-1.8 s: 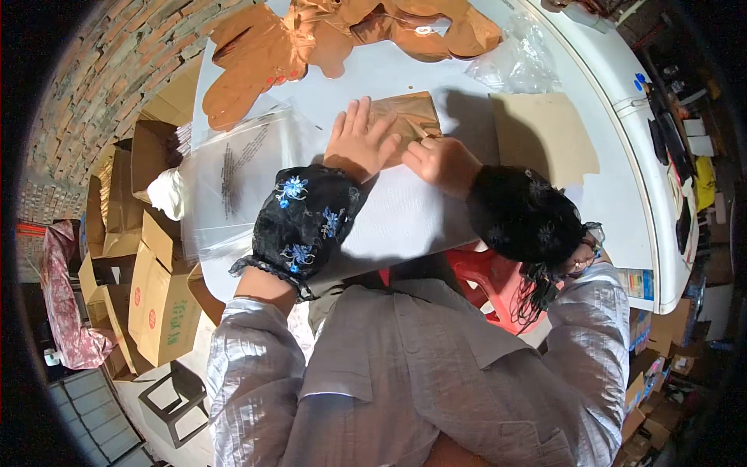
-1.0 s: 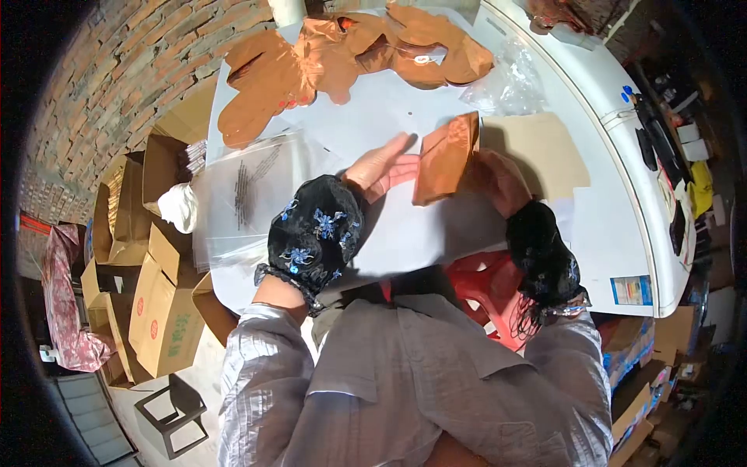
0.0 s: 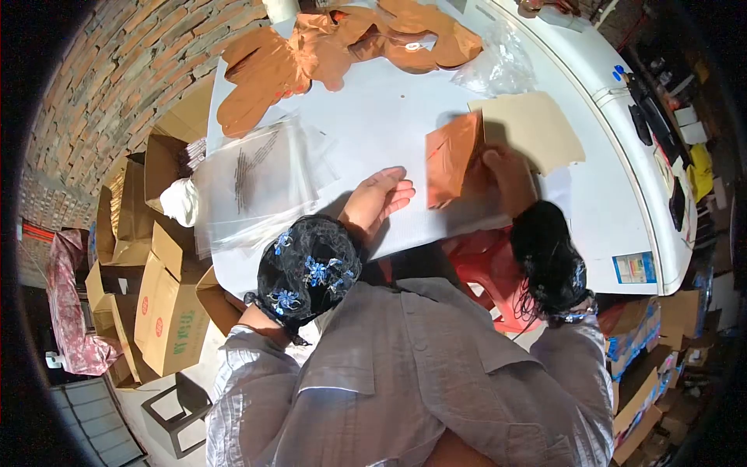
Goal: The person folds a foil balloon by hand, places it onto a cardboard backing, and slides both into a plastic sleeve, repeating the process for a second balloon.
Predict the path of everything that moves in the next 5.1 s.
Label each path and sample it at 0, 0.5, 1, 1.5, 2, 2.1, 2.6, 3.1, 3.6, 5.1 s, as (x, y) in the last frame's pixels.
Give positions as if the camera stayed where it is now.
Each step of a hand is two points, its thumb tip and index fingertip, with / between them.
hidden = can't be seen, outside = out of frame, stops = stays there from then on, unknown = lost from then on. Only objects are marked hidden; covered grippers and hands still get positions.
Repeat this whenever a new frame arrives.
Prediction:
folded copper foil balloon: (453, 159) (409, 160) (410, 160) (412, 162) (416, 148) (415, 144) (420, 143) (421, 142) (422, 113) (429, 103)
beige cardboard backing sheet: (526, 133) (526, 133) (526, 133) (526, 133) (526, 133) (526, 133) (526, 133) (529, 132) (430, 166) (418, 156)
left hand: (391, 173)/(404, 173) (361, 177)/(361, 161) (377, 190)/(375, 176) (374, 174)/(383, 144) (379, 172)/(392, 138) (383, 170)/(395, 137) (392, 156)/(401, 133) (393, 157)/(399, 137) (386, 143)/(395, 131) (412, 104)/(411, 98)
right hand: (484, 153)/(477, 158) (398, 195)/(403, 193) (420, 206)/(419, 172) (439, 175)/(449, 127) (444, 147)/(443, 123) (443, 138)/(446, 126) (453, 120)/(463, 104) (521, 172)/(523, 146) (418, 199)/(413, 173) (389, 176)/(389, 163)

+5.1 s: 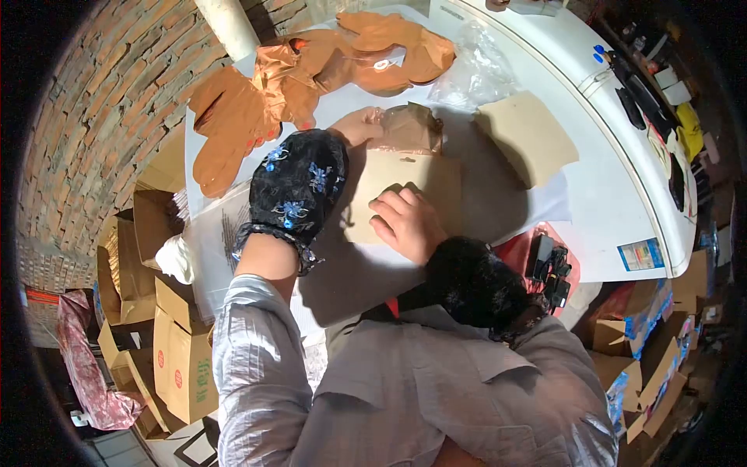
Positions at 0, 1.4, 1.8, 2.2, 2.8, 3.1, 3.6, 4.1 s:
folded copper foil balloon: (409, 130) (413, 170) (417, 148) (412, 159) (411, 164) (410, 192) (400, 196) (398, 200)
beige cardboard backing sheet: (405, 194) (402, 213) (397, 208) (393, 229) (391, 235) (389, 242) (397, 230) (391, 232)
left hand: (390, 134)/(388, 126) (383, 187)/(398, 161) (393, 154)/(403, 136) (393, 157)/(401, 145) (387, 161)/(394, 145) (378, 191)/(397, 182) (376, 233)/(395, 211) (383, 238)/(403, 214)
right hand: (378, 222)/(375, 208) (389, 248)/(389, 212) (394, 236)/(388, 219) (394, 263)/(375, 245) (393, 247)/(387, 218) (393, 248)/(384, 220) (394, 254)/(395, 234) (390, 277)/(389, 243)

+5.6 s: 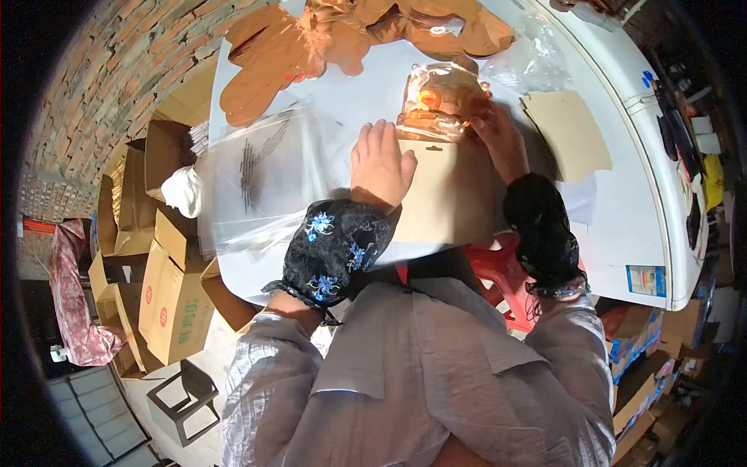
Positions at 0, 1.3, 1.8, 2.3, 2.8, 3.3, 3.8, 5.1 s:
folded copper foil balloon: (441, 103) (447, 110) (448, 111) (448, 111) (450, 110) (450, 110) (451, 109) (447, 163)
beige cardboard backing sheet: (437, 193) (442, 193) (442, 195) (442, 194) (428, 188) (430, 185) (432, 183) (422, 187)
left hand: (409, 155)/(390, 123) (415, 153)/(401, 124) (412, 151)/(412, 129) (415, 151)/(421, 128) (409, 139)/(414, 135) (403, 124)/(416, 126) (405, 133)/(414, 125) (398, 174)/(414, 163)
right hand: (471, 116)/(470, 106) (483, 149)/(487, 130) (484, 155)/(487, 130) (485, 152)/(486, 130) (436, 209)/(442, 172) (430, 202)/(440, 167) (430, 199)/(439, 165) (430, 203)/(435, 183)

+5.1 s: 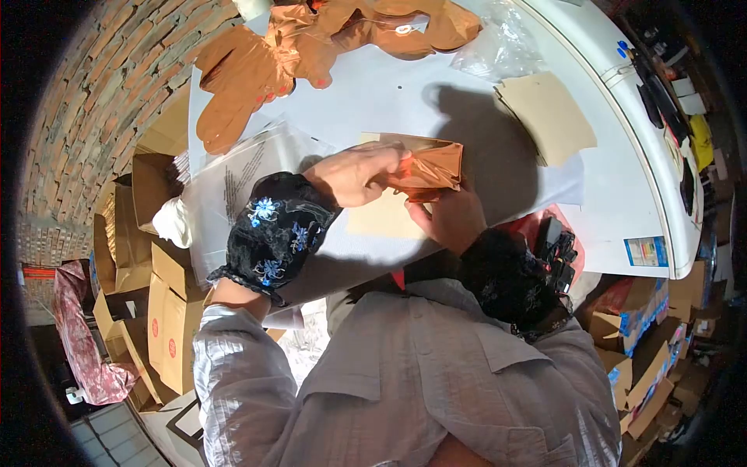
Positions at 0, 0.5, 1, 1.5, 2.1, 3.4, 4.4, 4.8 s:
folded copper foil balloon: (425, 165) (431, 171) (423, 177) (427, 175) (424, 176) (436, 177) (429, 174) (429, 172)
beige cardboard backing sheet: (404, 191) (405, 196) (412, 193) (410, 188) (414, 191) (558, 100) (556, 141) (556, 141)
left hand: (376, 183)/(391, 169) (410, 169)/(425, 153) (409, 186)/(419, 161) (427, 166)/(422, 133) (422, 169)/(417, 136) (422, 170)/(419, 136) (415, 173)/(418, 142) (418, 196)/(418, 142)
right hand: (413, 207)/(417, 186) (412, 205)/(421, 186) (435, 178)/(439, 158) (428, 187)/(431, 154) (430, 183)/(436, 149) (576, 161)/(573, 138) (436, 201)/(446, 201) (433, 205)/(446, 201)

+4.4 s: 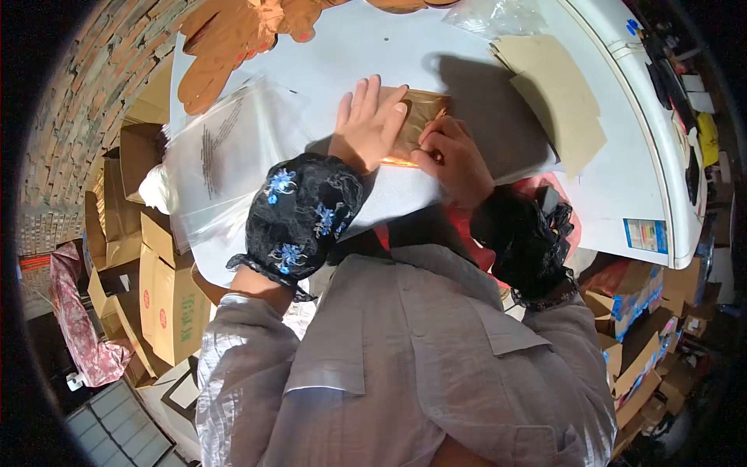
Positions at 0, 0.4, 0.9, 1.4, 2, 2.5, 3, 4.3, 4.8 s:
folded copper foil balloon: (413, 126) (413, 124) (413, 125) (390, 133) (394, 137) (456, 120) (466, 172) (454, 177) (518, 199)
left hand: (399, 126)/(402, 93) (402, 150)/(403, 94) (402, 145)/(404, 94) (379, 106)/(370, 94) (362, 112)/(361, 107) (390, 60)/(407, 88) (435, 160)/(432, 149) (446, 132)/(443, 148) (507, 79)/(498, 100)
right hand: (420, 155)/(431, 155) (417, 160)/(431, 155) (412, 177)/(414, 170) (405, 194)/(409, 176) (394, 181)/(402, 166) (494, 140)/(478, 128) (494, 188)/(480, 181) (477, 197)/(469, 189) (540, 221)/(532, 207)

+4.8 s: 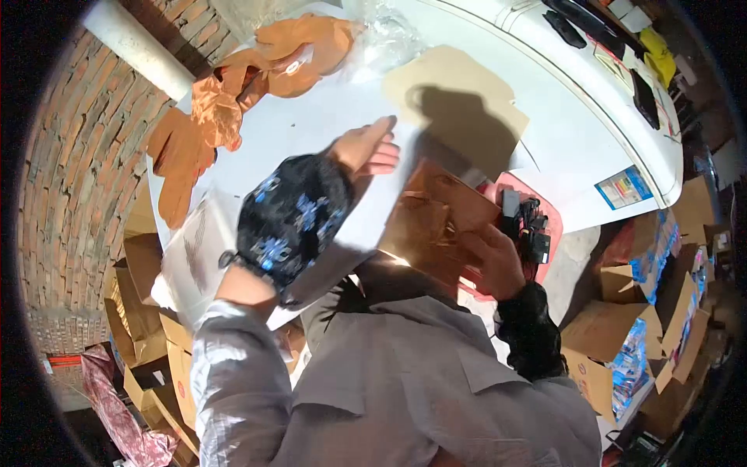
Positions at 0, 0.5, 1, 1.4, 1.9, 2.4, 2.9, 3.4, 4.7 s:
folded copper foil balloon: (437, 224) (454, 189) (352, 190) (367, 172) (374, 181) (390, 161) (343, 175) (326, 191) (325, 196)
beige cardboard backing sheet: (458, 114) (386, 127) (323, 195) (346, 198) (346, 198) (346, 198) (346, 198) (346, 198) (340, 196)
small white label: (298, 63) (298, 63) (298, 63) (298, 63) (295, 99) (295, 157) hidden hidden hidden
left hand: (387, 119)/(391, 141) (350, 160)/(356, 163) (317, 242)/(340, 235) (266, 158)/(274, 156) (299, 67)/(292, 64) (291, 171)/(287, 169) (286, 193)/(286, 190) (270, 193)/(264, 174) (291, 197)/(298, 188)
right hand: (466, 237)/(457, 226) (470, 226)/(464, 209) (373, 210)/(369, 197) (391, 182)/(386, 179) (400, 187)/(395, 191) (414, 185)/(407, 173) (370, 182)/(363, 176) (346, 198)/(344, 197) (345, 198)/(347, 200)

